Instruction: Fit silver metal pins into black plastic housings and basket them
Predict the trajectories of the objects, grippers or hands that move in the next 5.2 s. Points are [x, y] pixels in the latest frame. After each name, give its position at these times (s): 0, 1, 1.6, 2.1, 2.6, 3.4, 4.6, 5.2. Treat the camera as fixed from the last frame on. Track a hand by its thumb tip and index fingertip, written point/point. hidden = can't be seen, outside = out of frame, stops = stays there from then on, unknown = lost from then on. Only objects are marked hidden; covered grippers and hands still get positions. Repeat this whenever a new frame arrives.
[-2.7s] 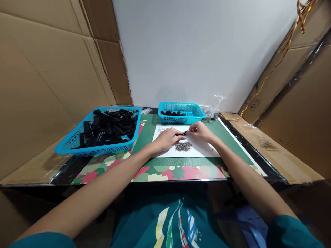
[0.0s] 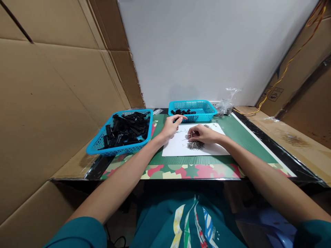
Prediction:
black plastic housing: [175, 121] hidden [180, 127] [182, 127] [183, 126] [183, 123] [191, 120] [192, 119]
left hand: [184, 117]/[187, 119] [189, 121]/[191, 124] [184, 128]/[187, 129] [189, 130]/[189, 131] [192, 125]/[191, 130] [185, 116]/[186, 123] [193, 125]/[193, 120] [192, 125]/[193, 119]
right hand: [189, 140]/[191, 140] [192, 135]/[194, 137] [194, 134]/[193, 135] [192, 132]/[194, 133] [192, 123]/[192, 125] [194, 124]/[193, 126] [196, 126]/[194, 129] [193, 125]/[191, 128]

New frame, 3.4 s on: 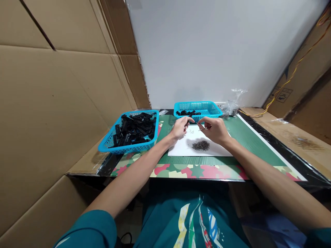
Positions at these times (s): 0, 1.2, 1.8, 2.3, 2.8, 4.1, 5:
black plastic housing: [188, 123] [197, 120] [197, 120] [194, 125] [196, 128] [198, 133] [197, 132]
left hand: [191, 116]/[191, 123] [199, 125]/[199, 120] [198, 125]/[198, 120] [198, 120]/[194, 131] [198, 130]/[197, 128] [198, 136]/[196, 136] [199, 136]/[197, 137]

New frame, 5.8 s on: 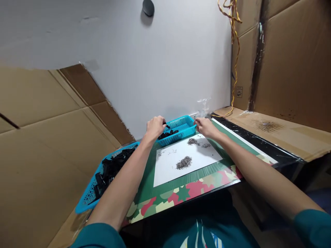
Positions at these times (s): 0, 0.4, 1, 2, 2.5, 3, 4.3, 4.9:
black plastic housing: hidden hidden hidden [116, 154] [141, 134] [175, 139] [180, 146] [184, 152]
left hand: [166, 125]/[166, 124] [166, 132]/[166, 131] [139, 142]/[133, 145] [119, 158]/[115, 157] [142, 138]/[138, 138] [176, 141]/[173, 139] [180, 144]/[182, 141] [188, 154]/[189, 159]
right hand: [197, 122]/[193, 125] [199, 136]/[199, 137] [200, 142]/[201, 142] [194, 135]/[197, 135] [197, 140]/[196, 141] [185, 140]/[186, 137] [187, 141]/[189, 142] [194, 148]/[195, 148]

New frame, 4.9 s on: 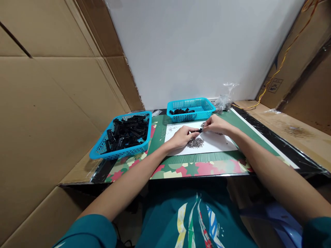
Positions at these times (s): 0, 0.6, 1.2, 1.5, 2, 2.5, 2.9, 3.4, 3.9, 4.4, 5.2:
left hand: [202, 133]/[200, 139] [201, 132]/[193, 139] [199, 128]/[191, 138] [199, 128]/[192, 138] [199, 129]/[191, 138] [199, 130]/[191, 139] [198, 130]/[191, 138] [198, 130]/[190, 138] [198, 129]/[190, 138] [198, 129]/[198, 130] [199, 131]/[199, 127]

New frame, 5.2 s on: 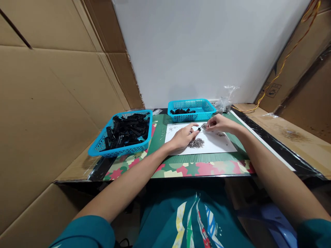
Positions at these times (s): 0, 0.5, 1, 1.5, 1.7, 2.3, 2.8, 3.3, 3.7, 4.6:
left hand: [200, 131]/[200, 128] [199, 131]/[199, 130] [198, 132]/[197, 134] [198, 132]/[196, 134] stops
right hand: [206, 131]/[208, 131] [203, 128]/[205, 130] [203, 129]/[207, 131] [203, 128]/[204, 130] [202, 128]/[203, 130] [202, 128]/[203, 131] [201, 128]/[205, 132] [198, 120]/[203, 124] [196, 122]/[203, 125] [195, 122]/[203, 127]

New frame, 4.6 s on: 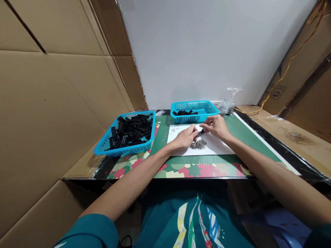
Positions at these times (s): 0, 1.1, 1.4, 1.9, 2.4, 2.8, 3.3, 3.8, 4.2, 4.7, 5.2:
black plastic housing: [200, 133] [201, 132] [201, 133] [187, 125] [179, 118] [185, 124] [191, 126] [191, 126] [192, 126] [189, 124] [189, 124]
left hand: [199, 131]/[197, 135] [199, 130]/[196, 135] [199, 129]/[195, 134] [194, 122]/[193, 125] [185, 115]/[185, 118] [193, 121]/[192, 125] [201, 125]/[198, 128] [199, 126]/[196, 129] [198, 129]/[198, 129] [200, 124]/[197, 127] [197, 124]/[194, 126]
right hand: [198, 123]/[206, 128] [199, 123]/[207, 127] [197, 123]/[205, 127] [206, 115]/[202, 118] [202, 138]/[201, 139] [202, 134]/[203, 135] [199, 122]/[202, 124] [200, 123]/[201, 124] [199, 121]/[203, 124] [196, 123]/[197, 125] [194, 123]/[196, 127]

